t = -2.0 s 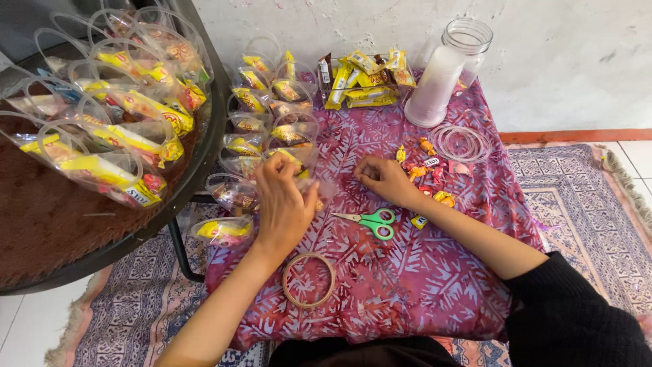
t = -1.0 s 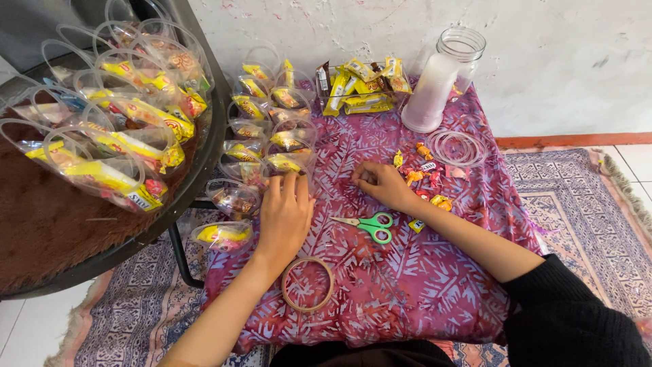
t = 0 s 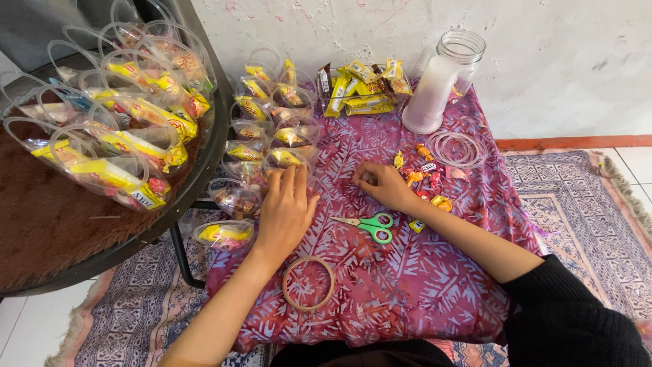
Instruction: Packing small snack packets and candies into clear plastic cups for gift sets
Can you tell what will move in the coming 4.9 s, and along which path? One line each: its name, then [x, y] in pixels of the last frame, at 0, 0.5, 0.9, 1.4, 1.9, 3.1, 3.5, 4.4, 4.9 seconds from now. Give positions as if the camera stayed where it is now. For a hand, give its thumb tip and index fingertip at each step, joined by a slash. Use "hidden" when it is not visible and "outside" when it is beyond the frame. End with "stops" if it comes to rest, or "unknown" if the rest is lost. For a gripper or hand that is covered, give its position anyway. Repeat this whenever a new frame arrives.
clear plastic cup: hidden hidden hidden hidden [450, 62] [365, 162] [367, 158] [367, 163] [370, 169]
spare clear plastic cups: hidden hidden [438, 70] [444, 69] [457, 48] [385, 136] [395, 124] [455, 60] [435, 76]
left hand: [321, 195]/[307, 168] [362, 218]/[360, 206] [364, 189]/[368, 187] [361, 187]/[366, 185] [360, 187]/[365, 184] [356, 180]/[356, 178] [350, 179]/[352, 180] stops
right hand: [357, 184]/[355, 180] [366, 173]/[361, 168] [428, 71]/[438, 54] [435, 70]/[450, 54] [449, 54]/[466, 38] [389, 144]/[376, 125] [407, 124]/[392, 104] [453, 60]/[458, 35] [427, 83]/[425, 64]

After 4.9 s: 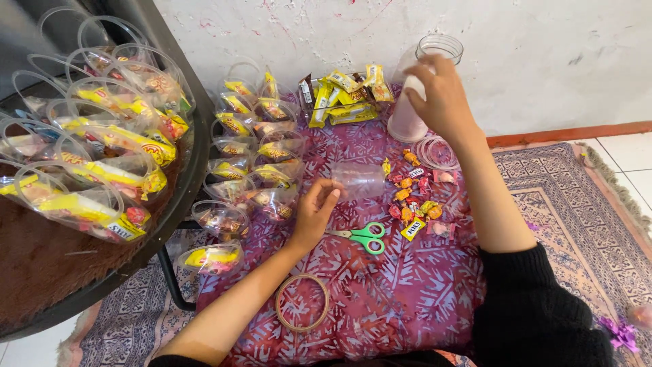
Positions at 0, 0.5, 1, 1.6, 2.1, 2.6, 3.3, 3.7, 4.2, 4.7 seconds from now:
clear plastic cup: [358, 180] [364, 188] [364, 190] [364, 191] [366, 193] [366, 193] [366, 197] [363, 205] [365, 196] [364, 194]
right hand: [408, 90]/[405, 72] [339, 174]/[338, 171] [337, 181]/[334, 182] [337, 178]/[334, 182] [336, 180]/[330, 182] [335, 179]/[329, 184] [336, 180]/[332, 186] [340, 184]/[338, 189] [343, 178]/[338, 176] [332, 181]/[330, 181]

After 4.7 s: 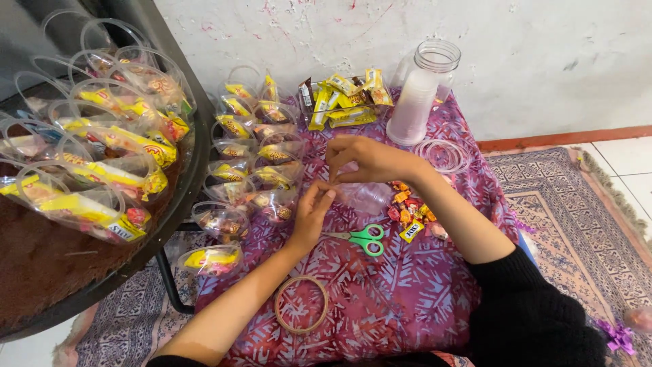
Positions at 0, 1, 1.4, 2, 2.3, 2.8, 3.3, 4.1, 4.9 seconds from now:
clear plastic cup: [364, 196] [364, 199] [364, 199] [357, 199] [358, 202] [353, 205] [353, 207] [355, 213] [347, 209]
right hand: [333, 182]/[330, 182] [331, 183]/[330, 185] [332, 183]/[329, 188] [341, 171]/[335, 170] [336, 186]/[334, 184] [332, 179]/[331, 179] [337, 177]/[332, 178] [343, 183]/[341, 186] [329, 174]/[338, 168]

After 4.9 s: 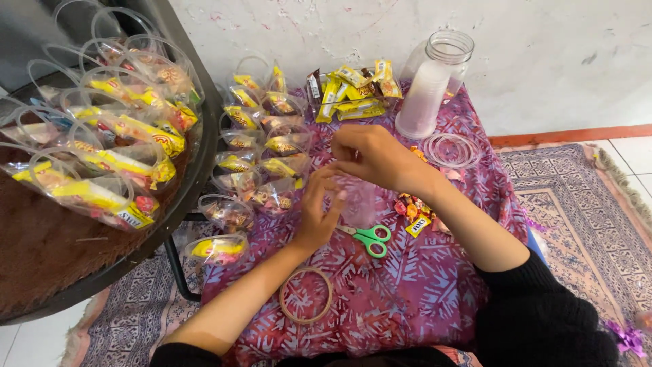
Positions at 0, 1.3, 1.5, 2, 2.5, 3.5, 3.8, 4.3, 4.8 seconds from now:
clear plastic cup: [352, 201] [342, 177] stops
left hand: [344, 191]/[339, 193] [352, 192]/[323, 151] [351, 192]/[327, 154] stops
right hand: [335, 165]/[345, 159] [360, 221]/[353, 224] [362, 249]/[362, 247] [377, 231]/[381, 229] [388, 218]/[385, 221] [418, 195]/[409, 191] [383, 241]/[374, 241] [387, 301]/[396, 301] [403, 302]/[395, 296]

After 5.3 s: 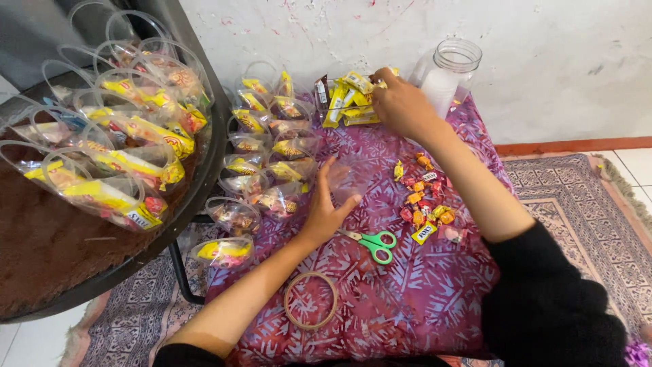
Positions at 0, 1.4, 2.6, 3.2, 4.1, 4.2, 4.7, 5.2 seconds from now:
clear plastic cup: [349, 179] [359, 189] [350, 184] [350, 186] [352, 185] [353, 183] stops
yellow snack packet: [359, 82] [359, 152] [351, 180] [351, 182] stops
left hand: [358, 199]/[333, 159] [370, 209]/[363, 169] [358, 198]/[336, 165] stops
right hand: [375, 104]/[378, 103] [352, 167]/[345, 145] [356, 177]/[350, 177] [337, 201]/[339, 187] [358, 192]/[343, 176] [358, 189]/[346, 175] [401, 153]/[400, 146] [390, 167]/[385, 159]

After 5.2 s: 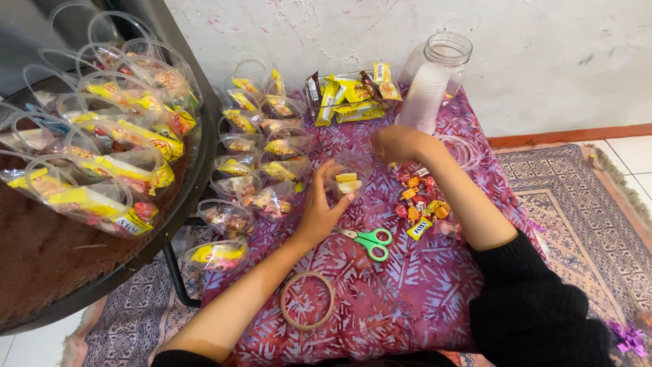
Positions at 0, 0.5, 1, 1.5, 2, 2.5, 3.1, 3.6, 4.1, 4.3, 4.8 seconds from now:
small bunch of wrapped candies: [392, 165] [406, 166] [406, 162] [407, 158] [407, 154] [355, 156] [345, 174] stops
left hand: [351, 196]/[332, 161] [353, 197]/[333, 162] [352, 197]/[334, 162] [353, 198]/[333, 163] [353, 197]/[333, 162] [352, 198]/[334, 162] [351, 196]/[329, 163] [352, 209]/[328, 173] [346, 229]/[339, 207] [343, 229]/[339, 220] [341, 228]/[339, 219]
right hand: [383, 164]/[379, 156] [423, 172]/[409, 167] [431, 176]/[415, 167] [430, 173]/[415, 167] [410, 158]/[402, 152] [351, 169]/[343, 156] [370, 175]/[367, 170] [376, 254]/[363, 233] [385, 249]/[368, 230] [386, 245]/[367, 226] [382, 241]/[366, 220]

